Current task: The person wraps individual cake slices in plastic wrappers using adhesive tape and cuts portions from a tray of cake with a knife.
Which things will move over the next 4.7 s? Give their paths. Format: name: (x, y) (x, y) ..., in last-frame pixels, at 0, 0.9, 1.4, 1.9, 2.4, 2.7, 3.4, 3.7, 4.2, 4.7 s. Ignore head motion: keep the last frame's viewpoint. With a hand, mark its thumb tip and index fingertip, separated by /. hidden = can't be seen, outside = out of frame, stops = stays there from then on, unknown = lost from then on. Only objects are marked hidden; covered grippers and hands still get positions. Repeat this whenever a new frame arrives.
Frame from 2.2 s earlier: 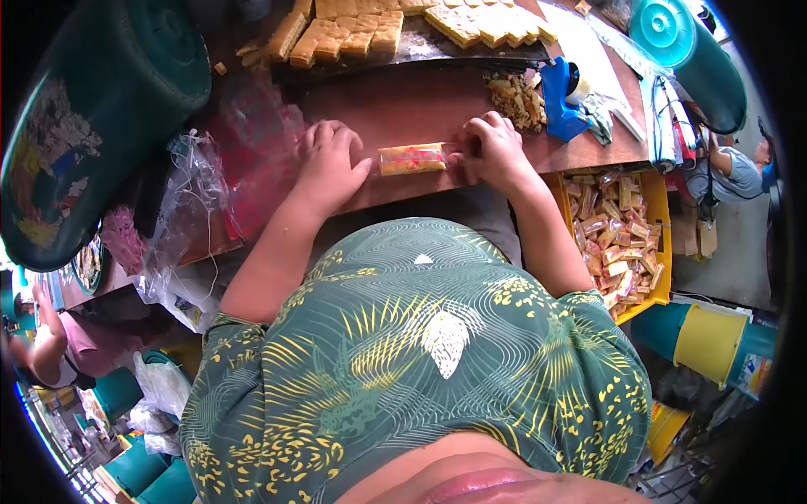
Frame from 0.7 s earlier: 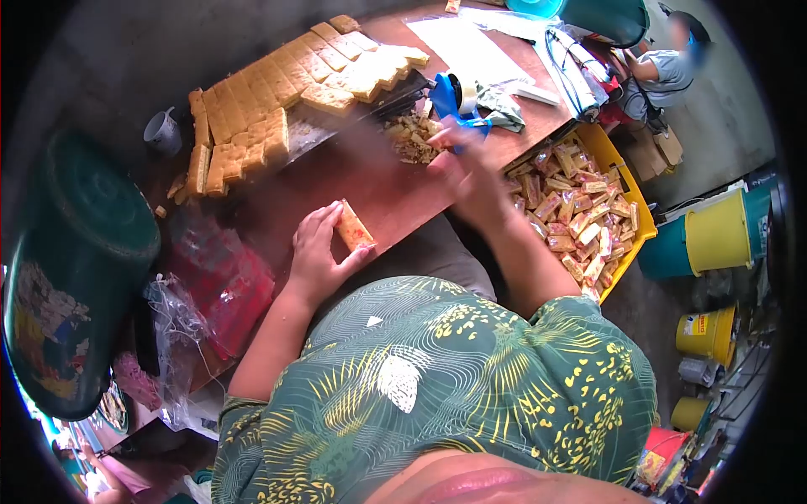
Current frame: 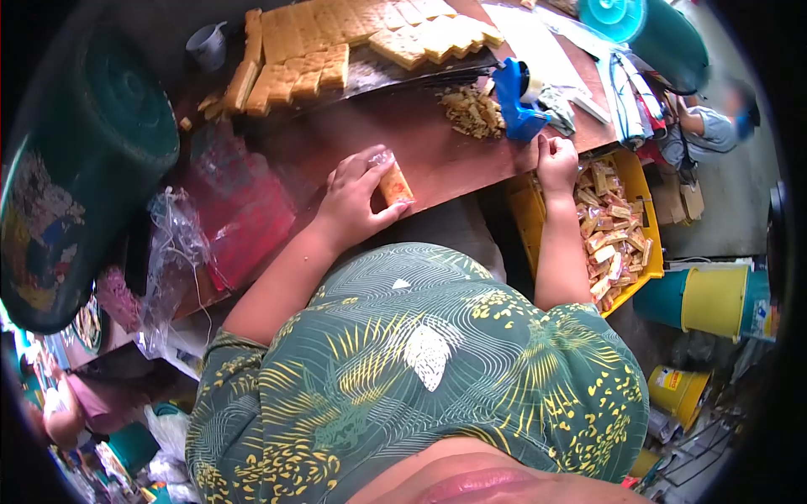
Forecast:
cake slice: (334, 67) (334, 67) (334, 67) (335, 71) (431, 110) (442, 115) (445, 117) (394, 137) (375, 170) (383, 181)
clear printed plastic wrapper: hidden hidden hidden hidden hidden (233, 170) (383, 169) (370, 182) (372, 177) (381, 182)
left hand: (402, 207)/(390, 162) (363, 142)/(362, 119) (249, 184)/(234, 186) (255, 191)/(238, 192) (237, 183)/(237, 183) (240, 187)/(236, 188) (389, 203)/(383, 170) (359, 210)/(330, 169) (359, 209)/(330, 170) (364, 137)/(348, 128)
right hand: (535, 135)/(540, 146) (404, 198)/(384, 155) (361, 67)/(366, 48) (341, 72)/(345, 37) (448, 108)/(424, 96) (458, 116)/(438, 105) (458, 119)/(440, 104) (403, 158)/(393, 119) (387, 183)/(374, 152) (420, 231)/(411, 224)

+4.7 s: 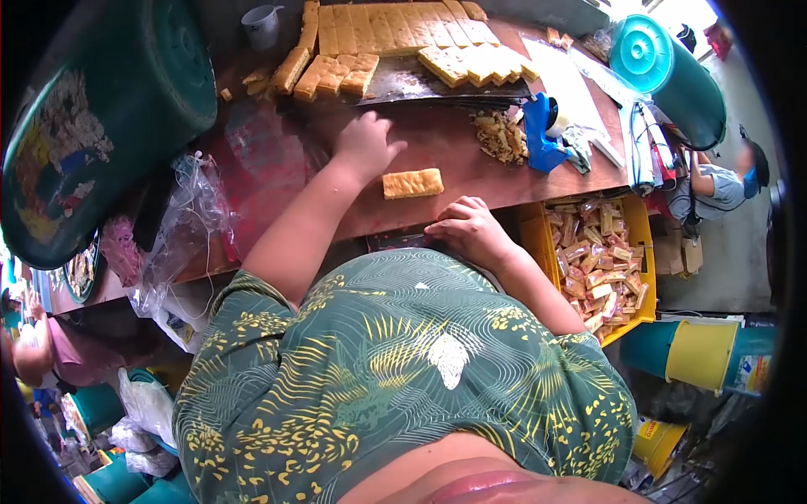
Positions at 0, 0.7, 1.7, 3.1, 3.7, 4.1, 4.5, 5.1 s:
cake slice: (412, 184) (426, 180) (418, 180) (413, 181) (422, 152) (430, 174) (432, 184) (431, 184)
clear printed plastic wrapper: (410, 185) (428, 173) (418, 178) (414, 181) (422, 152) (429, 174) (432, 184) (431, 184)
left hand: (400, 141)/(386, 130) (418, 178)/(429, 131) (384, 175)/(391, 170) (375, 195)/(378, 187) (409, 158)/(406, 143) (420, 193)/(428, 156) (431, 208)/(431, 162) (432, 208)/(429, 163)
right hand: (439, 237)/(432, 229) (432, 183)/(432, 150) (450, 168)/(447, 174) (448, 185)/(447, 182) (429, 208)/(447, 164) (435, 212)/(429, 197) (571, 138)/(572, 136) (537, 170)/(540, 181)

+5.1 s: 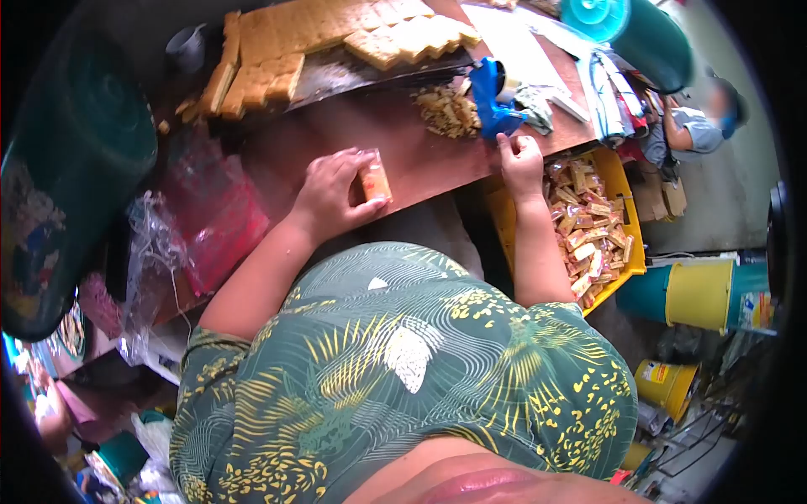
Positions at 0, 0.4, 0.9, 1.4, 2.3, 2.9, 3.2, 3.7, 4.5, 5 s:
cake slice: (285, 77) (285, 77) (285, 77) (285, 77) (317, 48) (418, 106) stops
clear printed plastic wrapper: hidden hidden hidden hidden hidden (210, 183) (347, 148) (365, 190) stops
left hand: (380, 203)/(369, 157) (376, 196)/(366, 150) (338, 144)/(346, 123) (230, 183)/(215, 181) (226, 185)/(215, 184) (202, 160)/(208, 159) (371, 205)/(365, 194) (411, 131)/(410, 124) (412, 109)/(404, 104) (342, 150)/(346, 111)
right hand: (492, 141)/(498, 151) (369, 189)/(374, 169) (379, 199)/(368, 152) (340, 73)/(347, 55) (315, 63)/(330, 41) (436, 114)/(420, 101) (436, 114)/(418, 102) (426, 123)/(410, 99) (428, 121)/(416, 101) (430, 117)/(417, 102)

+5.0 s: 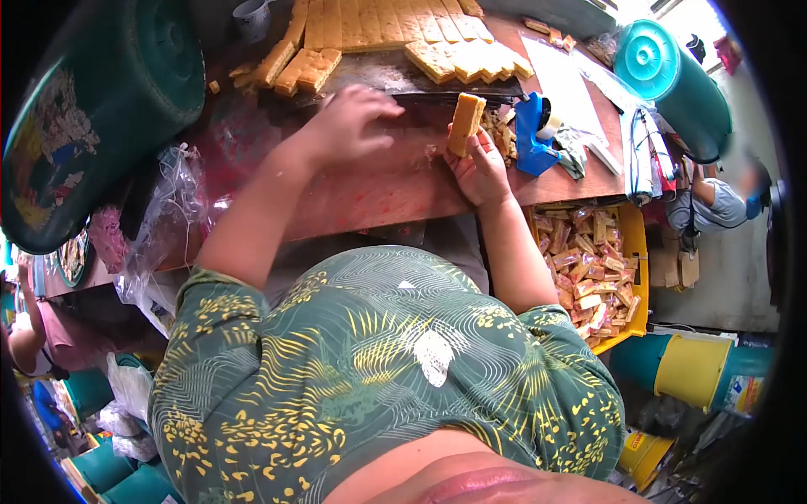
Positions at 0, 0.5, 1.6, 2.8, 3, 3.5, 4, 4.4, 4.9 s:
cake slice: (465, 123) (377, 165) (378, 175) (383, 169) (383, 173) (383, 176) (395, 159) (405, 176) (407, 186)
clear printed plastic wrapper: (385, 186) (360, 186) (355, 173) (361, 168) (363, 174) (363, 177) (381, 158) (408, 172) (416, 181)
left hand: (383, 149)/(395, 113) (354, 208)/(341, 153) (388, 154)/(391, 131) (352, 168)/(350, 160) (344, 175)/(336, 173) (340, 190)/(344, 186) (371, 156)/(372, 145) (397, 199)/(407, 159) (405, 210)/(408, 160)
right hand: (472, 137)/(462, 120) (391, 180)/(382, 151) (410, 167)/(412, 158) (415, 170)/(417, 163) (422, 178)/(428, 171) (427, 190)/(412, 182) (405, 206)/(421, 164) (412, 213)/(406, 199) (555, 148)/(554, 144)

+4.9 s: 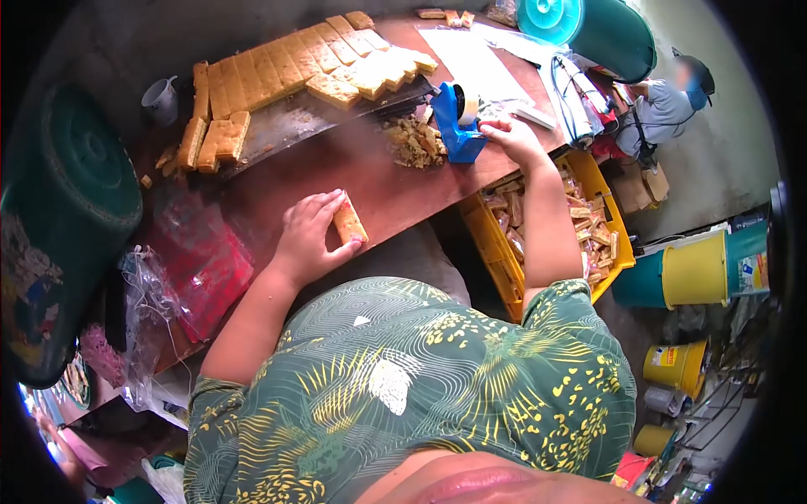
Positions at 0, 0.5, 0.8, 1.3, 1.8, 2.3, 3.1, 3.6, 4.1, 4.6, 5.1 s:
left hand: (354, 245)/(340, 197) (355, 245)/(340, 196) (354, 245)/(339, 197) (355, 244)/(339, 196) (354, 244)/(340, 198) (354, 246)/(338, 198) (357, 243)/(340, 184) (356, 246)/(336, 183) (349, 224)/(335, 176) (355, 242)/(341, 199) (354, 241)/(340, 198)
right hand: (480, 129)/(479, 125) (468, 126)/(466, 126) (469, 118)/(467, 120) (476, 161)/(474, 157) (469, 150)/(475, 156) (471, 164)/(480, 172) (352, 218)/(354, 197) (350, 228)/(354, 213) (347, 222)/(358, 206) (351, 222)/(361, 203) (473, 118)/(475, 123)

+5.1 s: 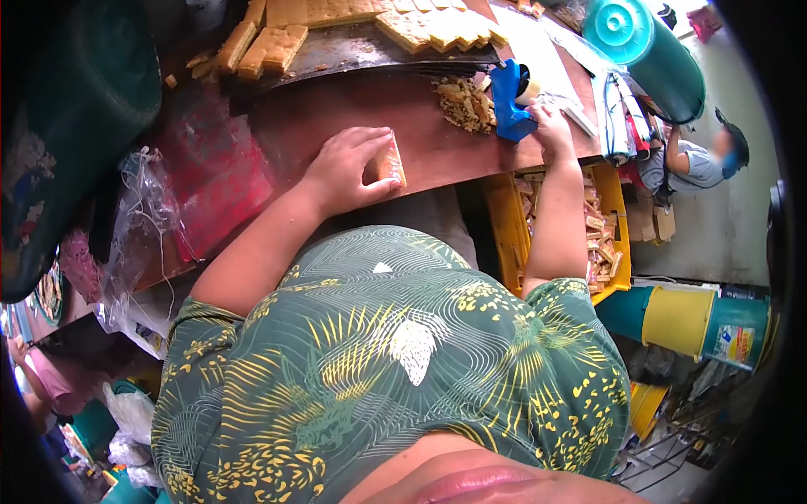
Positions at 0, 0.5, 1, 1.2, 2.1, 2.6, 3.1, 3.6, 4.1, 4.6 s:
cake slice: (285, 48) (285, 48) (285, 48) (285, 48) (279, 47) (321, 35) (448, 101) (444, 98) (453, 95) (453, 97)
left hand: (392, 184)/(388, 137) (389, 178)/(388, 137) (370, 167)/(385, 136) (363, 162)/(383, 139) (204, 137)/(194, 126) (236, 153)/(217, 148) (221, 147)/(222, 151) (261, 145)/(248, 136) (448, 126)/(442, 116) (429, 117)/(429, 115)
right hand: (531, 101)/(531, 106) (463, 152)/(466, 155) (391, 147)/(403, 130) (383, 177)/(396, 158) (267, 71)/(280, 22) (319, 47)/(340, 16) (464, 109)/(447, 92) (458, 107)/(446, 90) (459, 107)/(453, 86) (460, 105)/(453, 89)

